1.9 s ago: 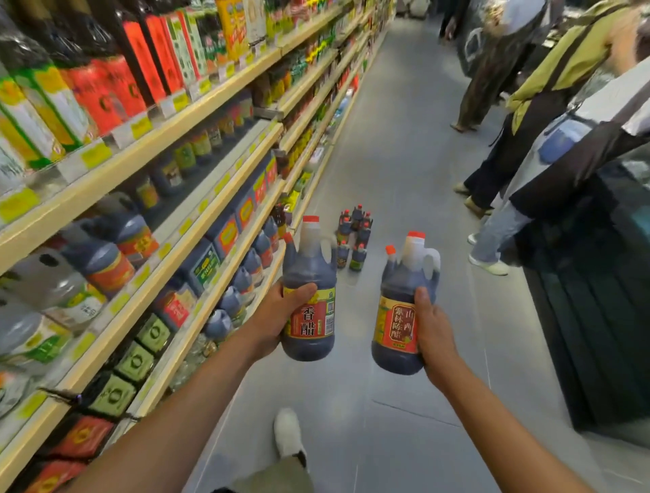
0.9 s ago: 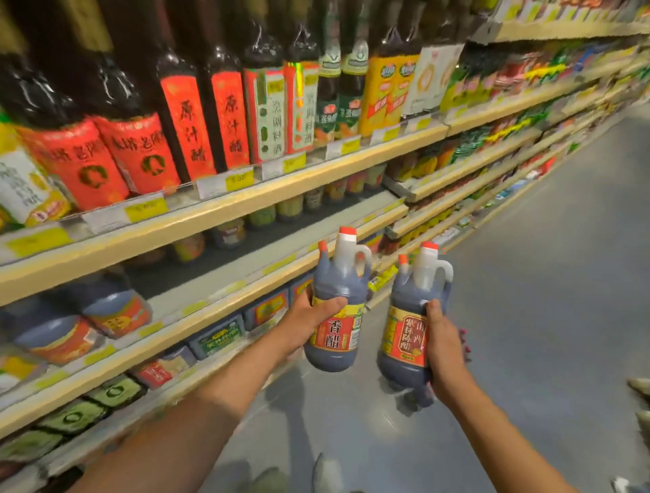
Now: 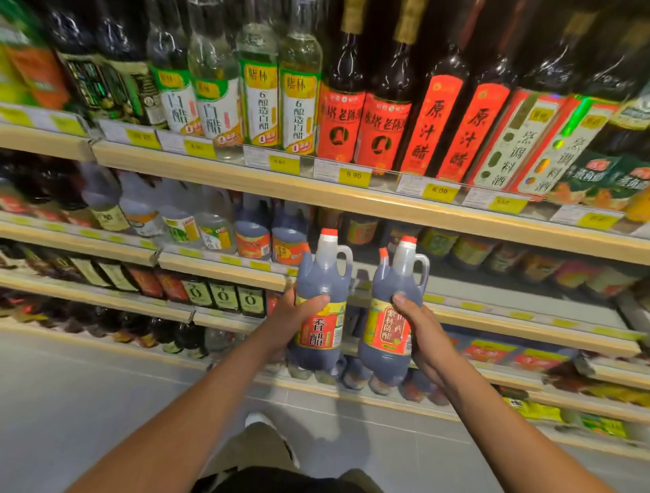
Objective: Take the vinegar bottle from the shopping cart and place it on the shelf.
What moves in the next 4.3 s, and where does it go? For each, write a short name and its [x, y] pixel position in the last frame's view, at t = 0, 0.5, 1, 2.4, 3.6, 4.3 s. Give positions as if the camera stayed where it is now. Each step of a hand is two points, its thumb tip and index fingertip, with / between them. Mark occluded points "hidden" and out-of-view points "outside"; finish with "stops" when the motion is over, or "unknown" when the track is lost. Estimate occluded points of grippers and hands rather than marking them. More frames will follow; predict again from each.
vinegar jug with yellow-topped red label: [320, 310] [289, 295] [277, 289] [334, 259] [334, 239] [336, 238]
vinegar jug with red Shanxi label: [392, 320] [366, 255] [382, 252] [386, 247] stops
left hand: [331, 301]/[326, 280] [298, 286]/[291, 271] [286, 278]/[280, 268] [333, 279]/[318, 240] [310, 268]/[311, 241] [320, 275]/[324, 251]
right hand: [390, 301]/[382, 297] [356, 281]/[365, 237] [370, 267]/[379, 263] [327, 276]/[341, 236] [326, 262]/[337, 256] [343, 256]/[338, 259]

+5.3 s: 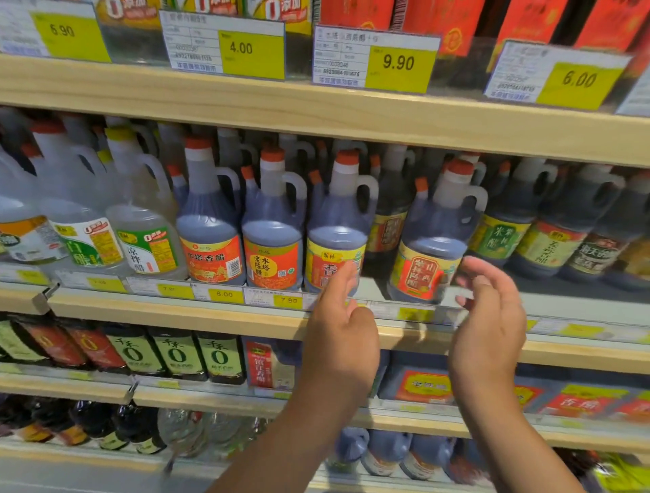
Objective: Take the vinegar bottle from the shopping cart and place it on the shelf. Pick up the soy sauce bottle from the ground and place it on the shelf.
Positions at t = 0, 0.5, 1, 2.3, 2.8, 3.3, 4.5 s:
vinegar jug with red Shanxi label: [431, 244] [432, 242] [402, 242] hidden hidden hidden hidden
left hand: [354, 307]/[353, 261] [423, 306]/[438, 267] [410, 310]/[407, 260] outside outside outside outside
right hand: [484, 280]/[465, 256] [473, 252]/[425, 253] [436, 246]/[400, 244] outside outside outside outside

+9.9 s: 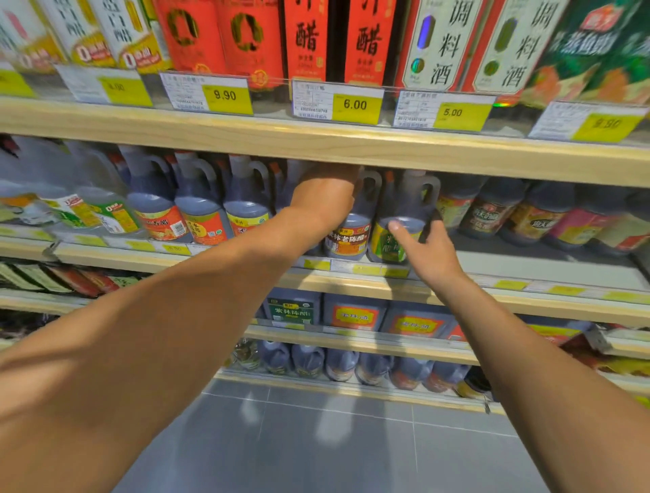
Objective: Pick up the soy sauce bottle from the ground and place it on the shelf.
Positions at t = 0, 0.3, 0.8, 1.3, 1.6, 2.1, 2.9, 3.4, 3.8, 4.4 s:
left hand: [349, 189]/[350, 180] [361, 206]/[343, 201] [429, 302]/[437, 233] outside outside outside outside outside outside outside
right hand: [392, 222]/[413, 229] [399, 256]/[453, 221] [500, 305]/[571, 247] outside unknown

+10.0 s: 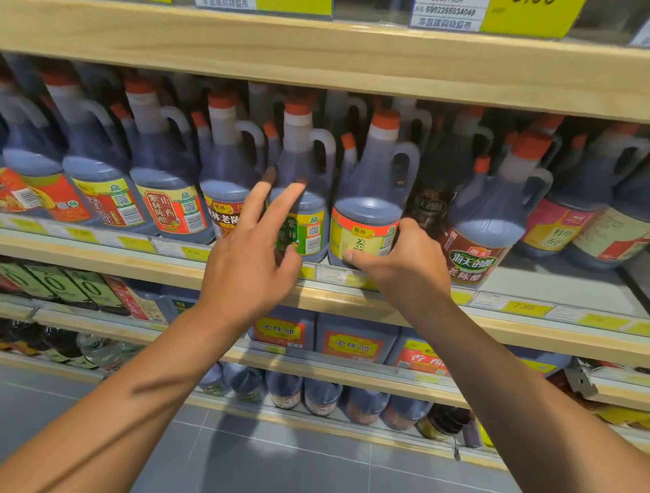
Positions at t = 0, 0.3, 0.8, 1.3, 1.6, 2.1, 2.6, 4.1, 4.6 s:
dark jug with maroon label: [485, 226] [485, 226] [476, 226] [439, 221] [440, 221] [467, 234] hidden hidden hidden
left hand: [294, 248]/[299, 182] [296, 259]/[303, 192] [284, 261]/[292, 204] [285, 255]/[293, 207] [286, 257]/[284, 204] [551, 393]/[566, 318] outside outside outside
right hand: [344, 248]/[383, 234] [426, 236]/[471, 207] [456, 243]/[492, 237] [415, 238]/[451, 220] [421, 242]/[454, 235] outside outside outside outside

